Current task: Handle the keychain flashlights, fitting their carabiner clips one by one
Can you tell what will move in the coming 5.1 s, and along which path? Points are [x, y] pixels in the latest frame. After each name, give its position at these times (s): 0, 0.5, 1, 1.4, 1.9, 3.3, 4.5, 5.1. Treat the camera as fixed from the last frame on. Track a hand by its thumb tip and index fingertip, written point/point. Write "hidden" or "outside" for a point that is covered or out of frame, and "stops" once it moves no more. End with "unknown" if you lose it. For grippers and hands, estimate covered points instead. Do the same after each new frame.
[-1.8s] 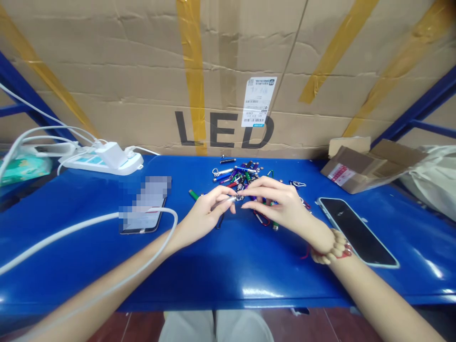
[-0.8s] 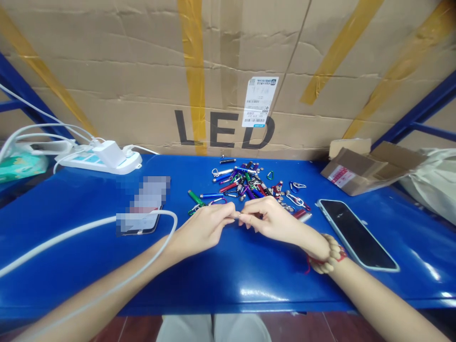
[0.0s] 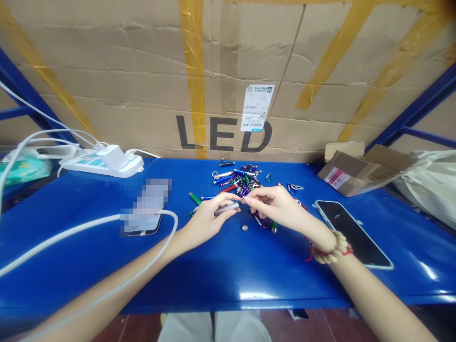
silver flashlight body: [227, 208] [225, 202] [234, 218] [236, 218] [235, 219] [218, 194] [229, 205] [231, 206]
left hand: [237, 210]/[242, 201] [235, 201]/[235, 196] [248, 219]/[251, 213] [249, 220]/[251, 216] [248, 221]/[250, 218] [227, 192]/[225, 188] [241, 204]/[239, 211] [240, 206]/[240, 215]
right hand: [244, 202]/[246, 210] [264, 188]/[264, 190] [267, 180]/[256, 172] [257, 180]/[252, 174] [265, 181]/[268, 183] [249, 200]/[247, 199] [248, 199]/[248, 194] [250, 159]/[256, 160]

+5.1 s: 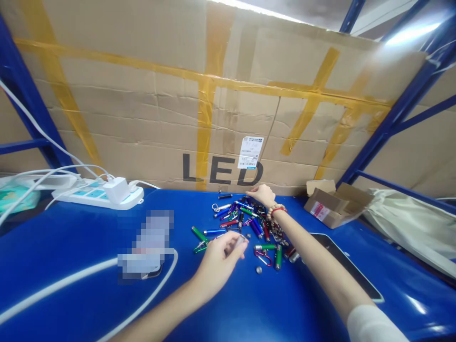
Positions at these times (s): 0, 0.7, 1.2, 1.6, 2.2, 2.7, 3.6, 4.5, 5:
silver flashlight body: [239, 240] [241, 246] [238, 242] [241, 245] [238, 244] [241, 246] [243, 251] [217, 217] [217, 220]
small flashlight end cap with ring: hidden hidden hidden hidden [228, 198] [240, 225] [252, 249] [221, 209] [225, 214]
black carabiner clip: [228, 258] [228, 258] [228, 258] [228, 258] [228, 258] [228, 258] [228, 258] [228, 258] [235, 253]
left hand: [248, 241]/[248, 250] [250, 242]/[249, 255] [247, 240]/[250, 248] [249, 243]/[252, 250] [247, 240]/[246, 252] [246, 245]/[249, 255] [243, 251]/[244, 257] [224, 216]/[224, 225] [229, 218]/[224, 217]
right hand: [247, 192]/[251, 194] [243, 209]/[244, 208] [217, 190]/[222, 190] [217, 187]/[223, 187] [224, 199]/[228, 198] [244, 228]/[237, 224] [252, 248]/[255, 255] [256, 220]/[255, 232] [233, 262]/[231, 256]

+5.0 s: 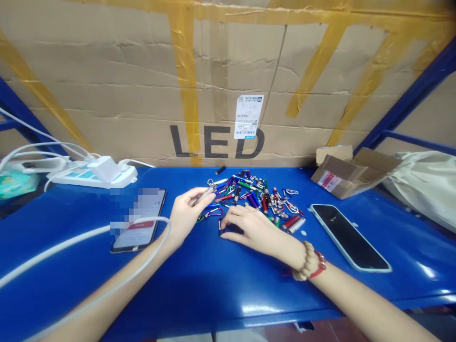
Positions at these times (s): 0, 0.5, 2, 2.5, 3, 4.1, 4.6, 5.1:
silver flashlight body: [204, 195] [204, 191] [228, 222] [223, 212] [210, 205] [211, 210] [211, 206] [206, 205]
silver carabiner clip: [291, 192] hidden [289, 193] [286, 177] [233, 205] [232, 213] [233, 203] [229, 212]
small flashlight end cap with ring: [213, 188] [209, 183] [239, 219] [232, 208] hidden hidden hidden hidden
black carabiner clip: [222, 227] [229, 208] stops
left hand: [216, 192]/[213, 191] [205, 183]/[214, 196] [236, 224]/[233, 224] [232, 211]/[227, 221] [234, 209]/[220, 213] [234, 209]/[217, 219] [230, 205]/[220, 215] [227, 204]/[212, 211]
right hand: [222, 236]/[222, 229] [256, 190]/[251, 185] [288, 192]/[289, 192] [286, 173]/[281, 169] [236, 205]/[230, 196] [226, 221]/[220, 218] [228, 211]/[221, 205] [231, 219]/[225, 221]

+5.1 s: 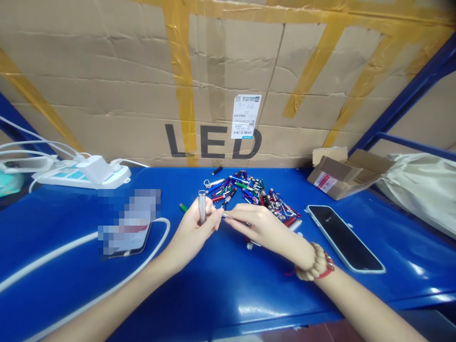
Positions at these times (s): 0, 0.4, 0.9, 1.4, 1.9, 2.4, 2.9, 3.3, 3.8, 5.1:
silver flashlight body: [202, 207] [203, 209] [205, 212] [210, 211] [206, 206] [207, 211] [210, 214] [213, 224] [212, 222] hidden
silver carabiner clip: [226, 216] [226, 219] [221, 221] [233, 202] [222, 211] [225, 219] [225, 218] [233, 205] [228, 210] hidden
left hand: [224, 206]/[208, 214] [220, 208]/[207, 217] [221, 212]/[209, 221] [215, 204]/[211, 226] [223, 204]/[210, 218] [221, 209]/[212, 219] [222, 214]/[213, 221] [230, 224]/[211, 234] [228, 223]/[207, 239] [190, 195]/[195, 191]
right hand: [228, 222]/[222, 223] [224, 226]/[216, 220] [223, 227]/[228, 233] [237, 209]/[233, 214] [230, 219]/[220, 214] [224, 227]/[222, 225] [225, 222]/[228, 232] [237, 210]/[231, 209] [232, 219]/[225, 215] [251, 196]/[244, 194]

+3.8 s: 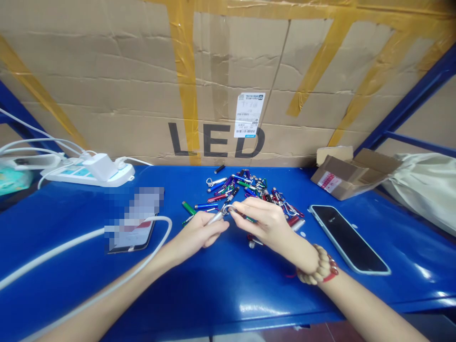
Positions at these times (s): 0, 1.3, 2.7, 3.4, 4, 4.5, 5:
silver flashlight body: [214, 219] hidden [178, 194] stops
silver carabiner clip: [230, 208] hidden [191, 187] stops
small flashlight end cap with ring: [224, 211] hidden [187, 188] stops
blue flashlight body: [206, 206] [206, 206] [211, 204] [220, 213] [222, 214] [219, 214] [209, 206]
silver button battery: hidden hidden [250, 211] [230, 207] [229, 213] [226, 214] [213, 204]
left hand: [230, 221]/[210, 237] [192, 193]/[198, 189] [218, 207]/[221, 204] [227, 212]/[229, 216] [228, 216]/[233, 218] [225, 213]/[231, 216] [217, 205]/[221, 209]
right hand: [235, 217]/[227, 213] [254, 195]/[246, 193] [249, 211]/[251, 207] [234, 209]/[234, 195] [231, 212]/[234, 205] [229, 222]/[227, 215] [247, 201]/[238, 195]

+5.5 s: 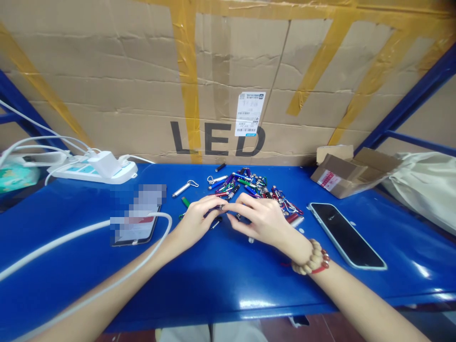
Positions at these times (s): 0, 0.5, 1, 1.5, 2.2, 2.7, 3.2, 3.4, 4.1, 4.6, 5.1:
blue flashlight body: [216, 209] [216, 207] [215, 204] [206, 201] [211, 206] [215, 206] [217, 208] [217, 207] [217, 207] [216, 202] [213, 202]
left hand: [222, 207]/[229, 209] [223, 208]/[229, 210] [217, 206]/[223, 202] [207, 198]/[212, 195] [212, 199]/[211, 197] [215, 202]/[214, 200] [222, 210]/[226, 207] [222, 209]/[226, 205] [222, 209]/[226, 207] [220, 203]/[224, 202] [220, 201]/[222, 202]
right hand: [232, 213]/[223, 205] [235, 210]/[227, 203] [243, 202]/[234, 197] [234, 205]/[227, 199] [227, 213]/[222, 210] [230, 212]/[226, 211] [230, 206]/[227, 204] [231, 206]/[225, 204] [230, 211]/[226, 211] [237, 202]/[230, 197] [253, 207]/[250, 210]

